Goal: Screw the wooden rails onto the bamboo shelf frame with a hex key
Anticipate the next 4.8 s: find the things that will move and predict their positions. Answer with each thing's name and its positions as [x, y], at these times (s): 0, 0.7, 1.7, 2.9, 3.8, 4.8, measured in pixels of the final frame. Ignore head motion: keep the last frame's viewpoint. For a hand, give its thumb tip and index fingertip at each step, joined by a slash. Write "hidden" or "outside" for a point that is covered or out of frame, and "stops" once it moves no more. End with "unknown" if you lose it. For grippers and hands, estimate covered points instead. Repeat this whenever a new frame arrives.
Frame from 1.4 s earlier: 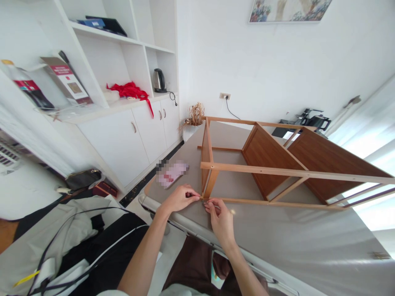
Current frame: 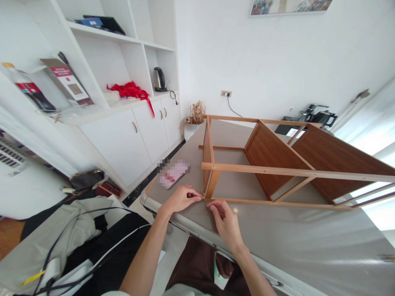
right hand: [214, 206]/[211, 206] [214, 204]/[212, 205] [195, 209]/[196, 209] [196, 208]/[192, 208] [213, 204]/[209, 204] [195, 208]/[193, 208]

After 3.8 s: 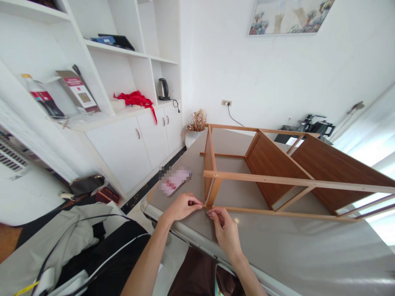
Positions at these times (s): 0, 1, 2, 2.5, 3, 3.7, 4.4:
small metal hex key: [207, 210] hidden [209, 223] [208, 213] [208, 211] [205, 209] hidden
right hand: [214, 213]/[210, 213] [196, 216]/[194, 217] [214, 223]/[209, 220] [213, 216]/[212, 215] [214, 213]/[213, 214] [209, 213]/[204, 211] [195, 217]/[192, 217]

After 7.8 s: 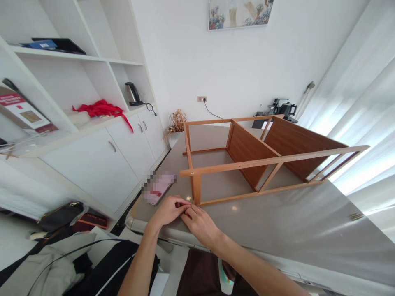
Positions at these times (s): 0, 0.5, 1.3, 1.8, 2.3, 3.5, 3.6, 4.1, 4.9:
right hand: [185, 220]/[183, 219] [204, 215]/[204, 214] [199, 210]/[196, 209] [186, 221]/[183, 221] [185, 220]/[182, 220] [202, 211]/[200, 211] stops

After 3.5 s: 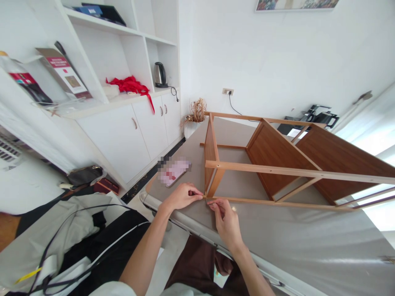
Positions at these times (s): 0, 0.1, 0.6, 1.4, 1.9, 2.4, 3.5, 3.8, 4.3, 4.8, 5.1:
small metal hex key: [208, 203] [208, 202] [208, 201] [208, 201] [212, 204] [217, 207] [213, 207] [212, 207] [208, 202] [203, 200] hidden
right hand: [215, 205]/[213, 204] [215, 205]/[212, 204] [216, 203]/[213, 203] [216, 202]/[214, 203] [195, 208]/[193, 207] [222, 210]/[215, 207] [230, 207]/[225, 206] [216, 206]/[214, 207] [213, 204]/[210, 206] [208, 205]/[203, 205] [201, 207]/[198, 207]

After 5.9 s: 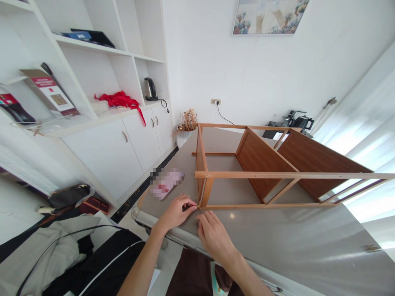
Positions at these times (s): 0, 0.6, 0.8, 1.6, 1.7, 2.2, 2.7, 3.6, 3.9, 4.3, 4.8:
small metal hex key: hidden [200, 213] [201, 212] [201, 213] [201, 214] hidden hidden hidden hidden hidden outside
small metal screw: [198, 207] [198, 207] [198, 207] [198, 207] [198, 208] hidden hidden hidden hidden [376, 251] [387, 258]
right hand: [202, 222]/[197, 222] [201, 209]/[201, 215] [200, 211]/[201, 213] [202, 212]/[202, 212] [202, 214]/[202, 214] [298, 236]/[296, 237] [367, 252]/[366, 253] [388, 268]/[381, 269] [391, 262]/[385, 260] [382, 257]/[380, 256] [393, 256]/[392, 260]

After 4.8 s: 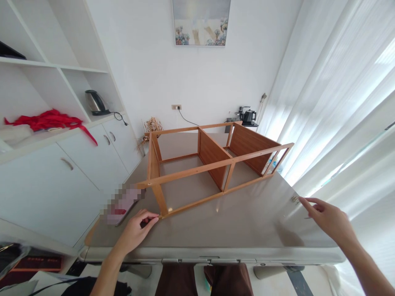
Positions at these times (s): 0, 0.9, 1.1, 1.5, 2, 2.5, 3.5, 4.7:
small metal hex key: [307, 218] hidden hidden hidden hidden hidden hidden [356, 135]
ladder-shaped bamboo side rail frame: [229, 177] [230, 177] [232, 178] [244, 174] [252, 167] [241, 175] [244, 168] [366, 98]
left hand: [157, 218]/[159, 218] [161, 217]/[159, 215] [163, 214]/[160, 215] [169, 216]/[171, 218] [179, 214]/[182, 217] [173, 225]/[175, 221] [163, 224]/[166, 215] [213, 187]/[209, 167]
right hand: [299, 200]/[302, 203] [222, 177]/[229, 185] [225, 177]/[232, 186] [235, 174]/[245, 184] [242, 169]/[254, 179] [233, 174]/[244, 184] [235, 170]/[245, 179] [352, 105]/[355, 122]

